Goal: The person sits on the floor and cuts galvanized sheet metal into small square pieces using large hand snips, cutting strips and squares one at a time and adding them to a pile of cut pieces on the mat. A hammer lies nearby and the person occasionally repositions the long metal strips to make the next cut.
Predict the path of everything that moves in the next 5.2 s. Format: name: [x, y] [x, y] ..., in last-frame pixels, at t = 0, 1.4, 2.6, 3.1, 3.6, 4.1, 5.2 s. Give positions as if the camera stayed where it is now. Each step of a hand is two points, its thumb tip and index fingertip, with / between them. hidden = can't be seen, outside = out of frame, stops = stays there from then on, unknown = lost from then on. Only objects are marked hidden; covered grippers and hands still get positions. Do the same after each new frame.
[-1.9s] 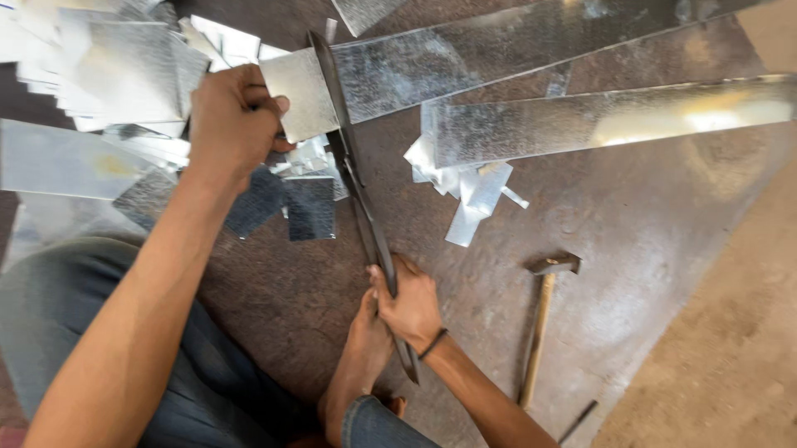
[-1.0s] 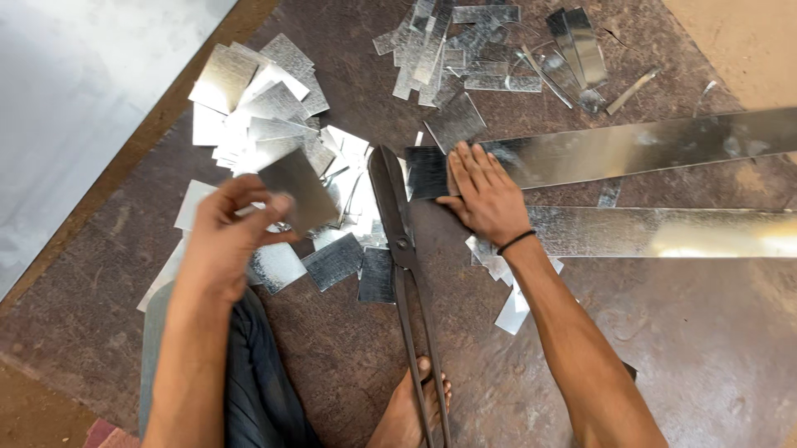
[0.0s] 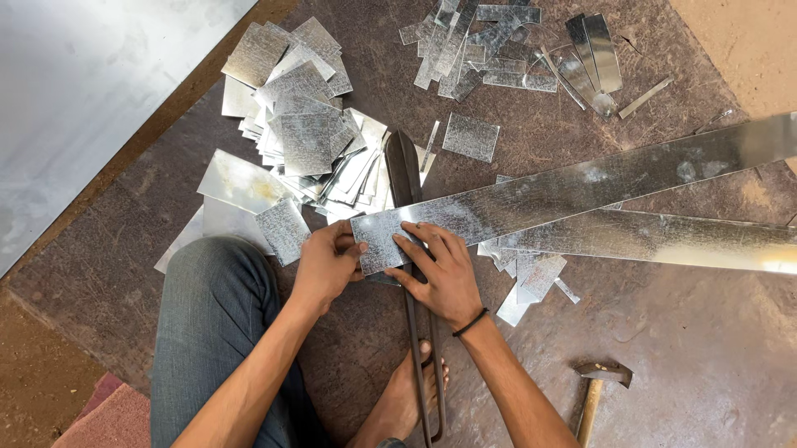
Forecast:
large dark metal hand snips: [413, 268] [438, 255] [429, 248] [407, 245] stops
long galvanized metal strip: [592, 184] [598, 155] [597, 153] [607, 144] [612, 155] [568, 175] [564, 181]
small square metal piece: [379, 241] [400, 167] [401, 153] [291, 130] [328, 181] [346, 244] [384, 241]
left hand: [364, 247]/[362, 239] [387, 169]/[388, 153] [378, 158]/[380, 150] [264, 132]/[259, 115] [311, 190]/[312, 177] [341, 249]/[341, 235] [371, 243]/[374, 230]
right hand: [389, 273]/[397, 237] [444, 389]/[439, 352] [421, 324]/[433, 327] [450, 205]/[470, 146] [447, 200]/[474, 154] [386, 244]/[397, 208] [397, 279]/[413, 245]

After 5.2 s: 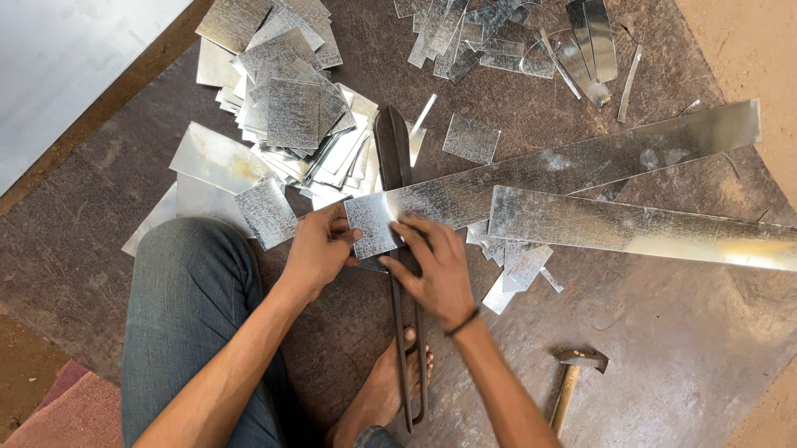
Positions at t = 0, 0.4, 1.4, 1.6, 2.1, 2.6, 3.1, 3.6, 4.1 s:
large dark metal hand snips: [402, 255] [421, 241] [424, 226] [419, 227] [408, 237] [398, 230] stops
long galvanized metal strip: [560, 171] [563, 136] [577, 151] [573, 152] [580, 153] [591, 149] [621, 162] [599, 178] [568, 181]
small square metal piece: [371, 225] [376, 115] [398, 142] [397, 142] [385, 132] [264, 112] [323, 153] [321, 174] [370, 216]
left hand: [357, 227]/[361, 214] [356, 127]/[361, 97] [383, 147]/[383, 134] [383, 147]/[385, 127] [361, 136]/[363, 118] [251, 122]/[240, 100] [307, 164]/[302, 151] [311, 181]/[303, 167] [349, 220]/[345, 205]
right hand: [384, 266]/[401, 231] [416, 355]/[419, 331] [427, 356]/[428, 325] [414, 320]/[417, 299] [396, 315]/[408, 313] [431, 176]/[448, 114] [442, 200]/[460, 138] [383, 193]/[393, 169] [389, 267]/[407, 215]

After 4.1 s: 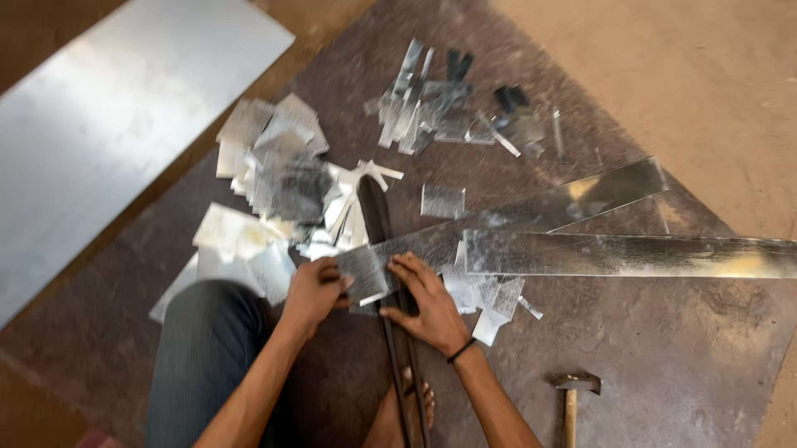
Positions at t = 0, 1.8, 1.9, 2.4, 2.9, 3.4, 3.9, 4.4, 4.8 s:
long galvanized metal strip: [517, 221] [498, 176] [504, 169] [513, 192] [513, 192] [505, 197] [520, 192] [536, 190] [493, 209]
small square metal piece: [361, 274] [353, 162] [352, 170] [363, 214] [373, 209] [369, 213] [286, 182] [242, 173] [291, 203]
left hand: [343, 279]/[339, 267] [347, 167]/[340, 133] [344, 164]/[344, 145] [352, 211]/[352, 196] [362, 214]/[361, 200] [362, 216]/[361, 209] [284, 190]/[278, 171] [237, 185]/[225, 178] [280, 222]/[276, 212]

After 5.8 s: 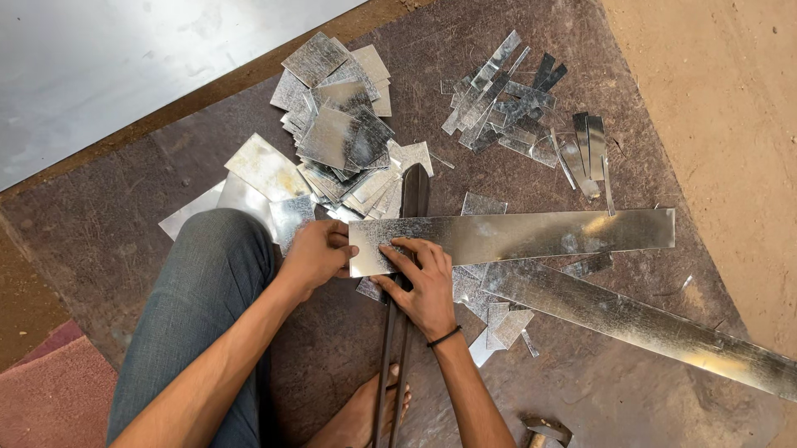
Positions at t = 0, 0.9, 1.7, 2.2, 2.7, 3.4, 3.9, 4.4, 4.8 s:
long galvanized metal strip: [517, 236] [519, 235] [549, 222] [554, 235] [549, 233] [558, 233] [538, 243] [509, 248] [510, 249]
small square metal piece: [371, 248] [370, 247] [412, 190] [409, 205] [413, 207] [332, 141] [362, 221] [370, 270] [370, 269]
left hand: [354, 250]/[354, 239] [358, 244]/[359, 231] [403, 182]/[406, 171] [394, 205]/[397, 190] [397, 204]/[396, 198] [316, 146]/[315, 130] [347, 229]/[349, 219] [353, 272]/[352, 264] [354, 272]/[358, 259]
right hand: [373, 281]/[384, 249] [378, 297]/[402, 269] [403, 416]/[408, 369] [402, 382]/[410, 353] [397, 336]/[392, 355] [439, 243]/[468, 188] [414, 228]/[430, 226] [377, 298]/[389, 261] [375, 297]/[388, 262]

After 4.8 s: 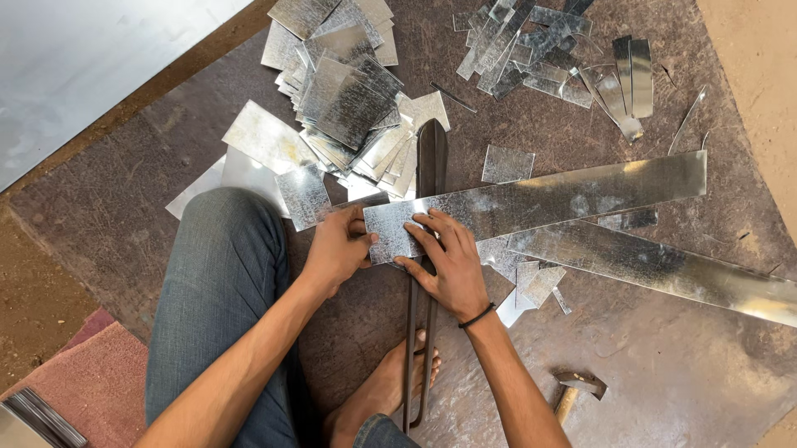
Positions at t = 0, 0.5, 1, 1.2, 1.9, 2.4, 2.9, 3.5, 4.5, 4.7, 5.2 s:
large dark metal hand snips: [425, 249] [425, 249] [438, 246] [440, 245] [437, 245] [428, 244] [428, 244] [428, 244] [428, 244] [428, 244] [436, 247]
long galvanized metal strip: [542, 202] [542, 188] [572, 137] [570, 185] [572, 189] [588, 190] [597, 184] [531, 200] [533, 200] [540, 194] [553, 131]
small square metal piece: [390, 233] [388, 192] [431, 104] [429, 156] [427, 170] [359, 101] [350, 112] [378, 218] [392, 216] [400, 201] [415, 110]
left hand: [374, 237]/[377, 223] [371, 188]/[367, 156] [415, 106]/[425, 88] [416, 144]/[423, 123] [414, 169]/[420, 154] [348, 96]/[359, 69] [329, 129]/[323, 104] [363, 220]/[357, 208] [380, 217]/[382, 204] [386, 192]/[381, 168] [405, 115]/[406, 105]
right hand: [397, 262]/[408, 225] [405, 288]/[441, 265] [431, 384]/[432, 337] [434, 371]/[438, 313] [425, 314]/[423, 325] [430, 299]/[449, 284] [480, 183]/[494, 154] [396, 252]/[414, 217] [398, 251]/[415, 222] [407, 291]/[438, 269] [427, 380]/[432, 333]

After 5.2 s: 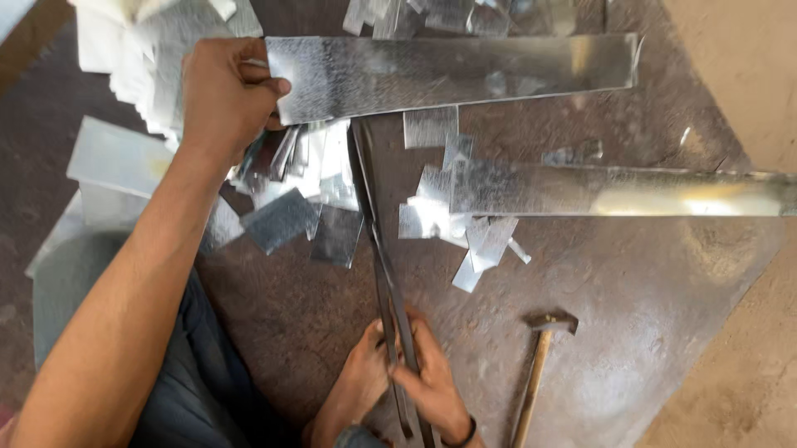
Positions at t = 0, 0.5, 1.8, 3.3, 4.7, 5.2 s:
long galvanized metal strip: [458, 72] [482, 124] [505, 119] [445, 172] [466, 123] [468, 131]
small square metal piece: [300, 80] [338, 139] [168, 83] [305, 213] [336, 133] [334, 134]
left hand: [290, 88]/[288, 75] [325, 145]/[321, 125] [148, 98]/[132, 69] [288, 221]/[289, 205] [319, 138]/[318, 123] [300, 137]/[297, 120]
right hand: [393, 366]/[390, 317] [391, 348]/[389, 311] [385, 169]/[391, 114] [320, 248]/[327, 216] [382, 319]/[382, 296] [374, 295]/[378, 303]

